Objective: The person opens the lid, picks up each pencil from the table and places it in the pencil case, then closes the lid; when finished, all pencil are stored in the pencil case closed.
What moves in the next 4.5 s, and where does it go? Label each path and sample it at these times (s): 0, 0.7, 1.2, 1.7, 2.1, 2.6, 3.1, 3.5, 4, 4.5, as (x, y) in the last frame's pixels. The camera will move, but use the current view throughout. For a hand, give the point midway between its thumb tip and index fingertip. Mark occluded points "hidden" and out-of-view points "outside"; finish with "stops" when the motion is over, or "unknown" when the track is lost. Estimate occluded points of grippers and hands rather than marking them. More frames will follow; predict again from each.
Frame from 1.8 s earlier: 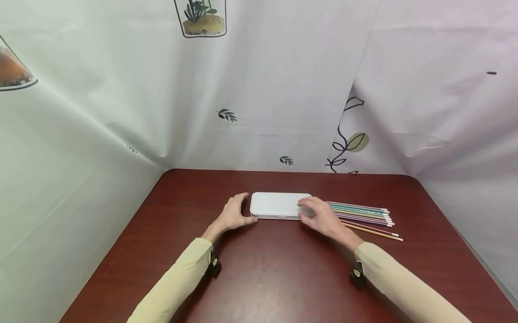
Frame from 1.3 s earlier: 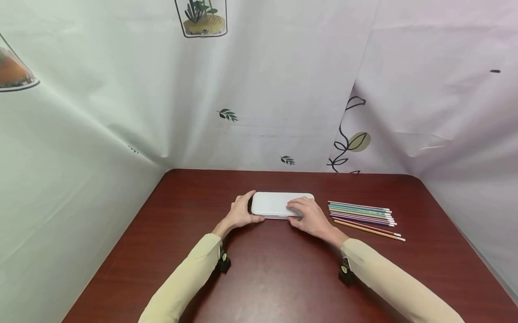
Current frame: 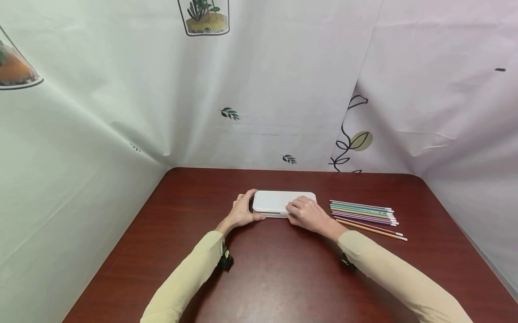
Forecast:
white pencil case: (284, 204) (285, 203) (285, 199) (286, 194) stops
yellow pencil: (372, 231) (372, 231) (372, 231) (372, 231) (372, 231) (372, 231) (372, 231) (372, 231) (354, 225) (355, 226)
right hand: (285, 213) (302, 192) (309, 182) (313, 174) (313, 174) (313, 173) (315, 175) (333, 194) (374, 233) (379, 238)

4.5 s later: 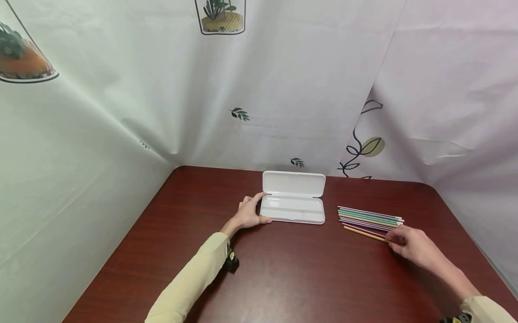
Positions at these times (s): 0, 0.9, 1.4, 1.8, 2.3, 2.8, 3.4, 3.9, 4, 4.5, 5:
yellow pencil: (376, 237) (380, 239) (371, 233) (339, 218) (313, 208) (298, 206) (290, 207) stops
red pencil: (373, 231) (373, 231) (373, 231) (373, 231) (373, 231) (373, 231) (373, 231) (373, 231) (373, 231) (373, 231) (383, 233)
right hand: (389, 247) (394, 249) (383, 242) (352, 223) (327, 212) (310, 210) (302, 209) (301, 208) (302, 207) (357, 222) (399, 244)

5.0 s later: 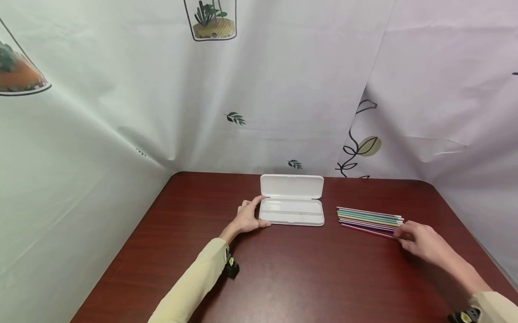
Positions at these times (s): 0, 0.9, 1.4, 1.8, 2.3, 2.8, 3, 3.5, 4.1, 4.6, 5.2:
red pencil: (376, 233) (377, 234) (378, 234) (377, 234) (375, 232) (359, 223) (347, 218) (323, 210) (303, 207) (294, 207) (290, 209)
right hand: (399, 244) (400, 244) (399, 243) (399, 244) (397, 242) (378, 231) (366, 225) (341, 215) (323, 212) (312, 210) (307, 211)

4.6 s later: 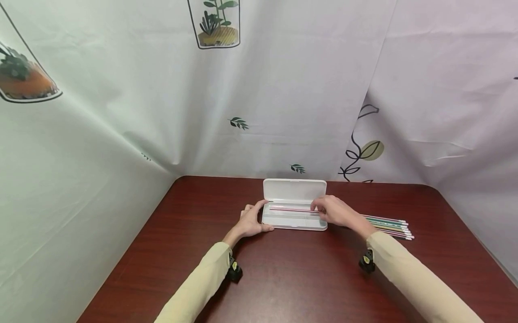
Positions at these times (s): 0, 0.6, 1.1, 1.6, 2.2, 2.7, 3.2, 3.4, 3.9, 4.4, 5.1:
dark blue pencil: (376, 234) (376, 234) (376, 234) (376, 234) (376, 234) (376, 233) (376, 233) (377, 234) (375, 236) (366, 228) (331, 216)
right hand: (315, 214) (310, 215) (309, 216) (327, 212) (381, 233) (400, 240) (399, 242) (399, 243) (397, 245) (384, 237) (349, 222)

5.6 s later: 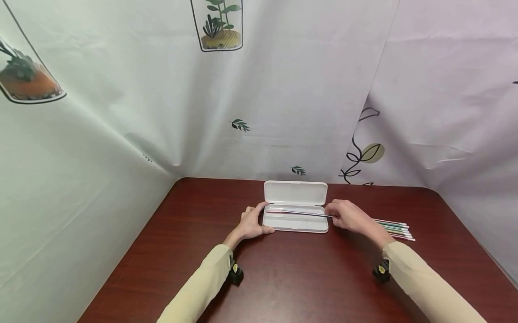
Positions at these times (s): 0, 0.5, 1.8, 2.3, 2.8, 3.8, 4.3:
dark blue pencil: (311, 214) (296, 214) stops
red pencil: (400, 238) (400, 238) (400, 238) (400, 238) (400, 238) (379, 232) (378, 233)
right hand: (329, 219) (319, 218) (310, 218) (333, 215) (370, 230) (399, 242) (400, 243)

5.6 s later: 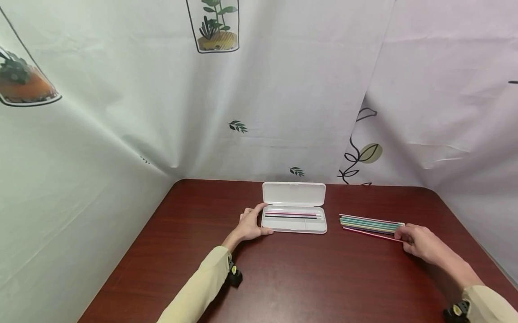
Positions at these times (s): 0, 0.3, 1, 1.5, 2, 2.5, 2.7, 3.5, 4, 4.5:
red pencil: (378, 236) (376, 233) (349, 222) (330, 216) (313, 213) (301, 213) (296, 213) stops
right hand: (402, 246) (398, 243) (374, 231) (351, 222) (336, 219) (323, 218) (319, 217) (313, 217) (310, 216) (339, 215)

